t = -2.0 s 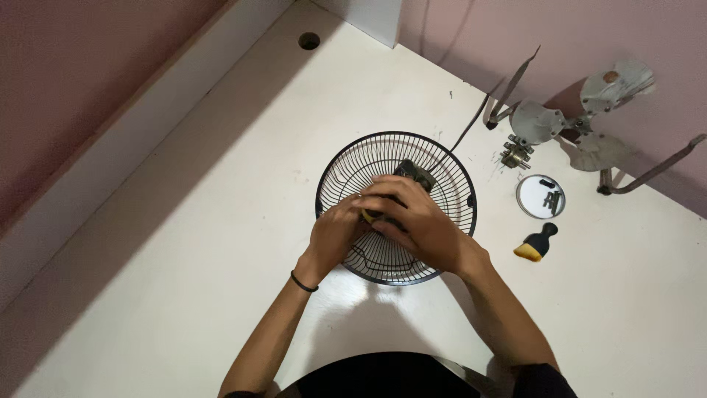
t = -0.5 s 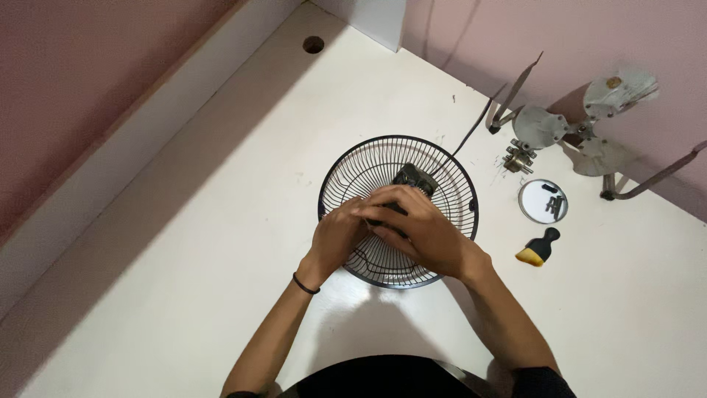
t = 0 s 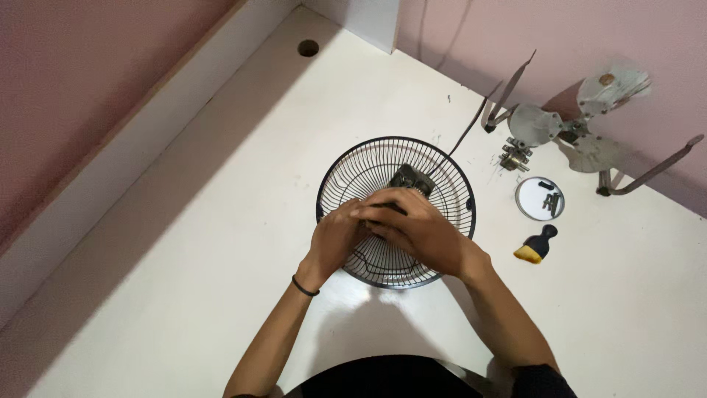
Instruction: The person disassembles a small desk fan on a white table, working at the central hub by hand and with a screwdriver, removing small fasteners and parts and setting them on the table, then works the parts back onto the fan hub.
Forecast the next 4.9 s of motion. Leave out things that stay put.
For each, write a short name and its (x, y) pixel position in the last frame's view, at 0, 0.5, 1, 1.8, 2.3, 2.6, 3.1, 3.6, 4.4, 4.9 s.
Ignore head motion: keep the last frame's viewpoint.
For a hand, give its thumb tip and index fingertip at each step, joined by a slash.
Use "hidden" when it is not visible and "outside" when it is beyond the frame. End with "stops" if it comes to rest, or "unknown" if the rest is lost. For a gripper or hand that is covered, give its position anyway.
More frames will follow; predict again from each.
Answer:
yellow and black screwdriver: (370, 223) (373, 227) (377, 226) (379, 221) (377, 221) (379, 220) (381, 217) (383, 218) (383, 221) (382, 212)
right hand: (376, 235)/(359, 215) (376, 239)/(363, 221) (380, 239)/(365, 218) (381, 232)/(367, 210) (381, 230)/(366, 210) (382, 231)/(365, 207) (385, 229)/(371, 205) (381, 229)/(373, 210) (382, 231)/(373, 210) (385, 228)/(368, 198)

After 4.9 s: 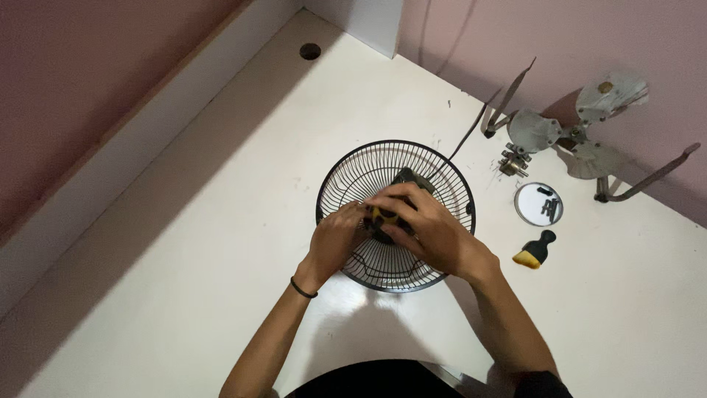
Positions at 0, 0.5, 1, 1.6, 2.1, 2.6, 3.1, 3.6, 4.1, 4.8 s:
right hand: (384, 231)/(367, 201) (380, 230)/(374, 214) (380, 230)/(365, 207) (386, 229)/(367, 200) (379, 231)/(367, 206) (380, 232)/(368, 216) (380, 232)/(370, 215) (380, 231)/(363, 206) stops

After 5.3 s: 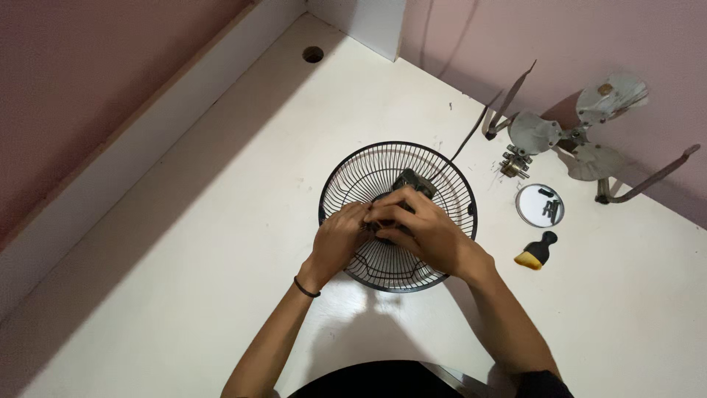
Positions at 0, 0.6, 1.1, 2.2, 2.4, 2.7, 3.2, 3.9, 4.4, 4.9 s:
right hand: (380, 237)/(371, 218) (384, 234)/(369, 209) (379, 236)/(368, 208) (379, 233)/(369, 215) (379, 238)/(369, 217) (379, 233)/(362, 205) (379, 236)/(366, 208) (379, 237)/(366, 215) (381, 232)/(367, 215) (380, 229)/(369, 210)

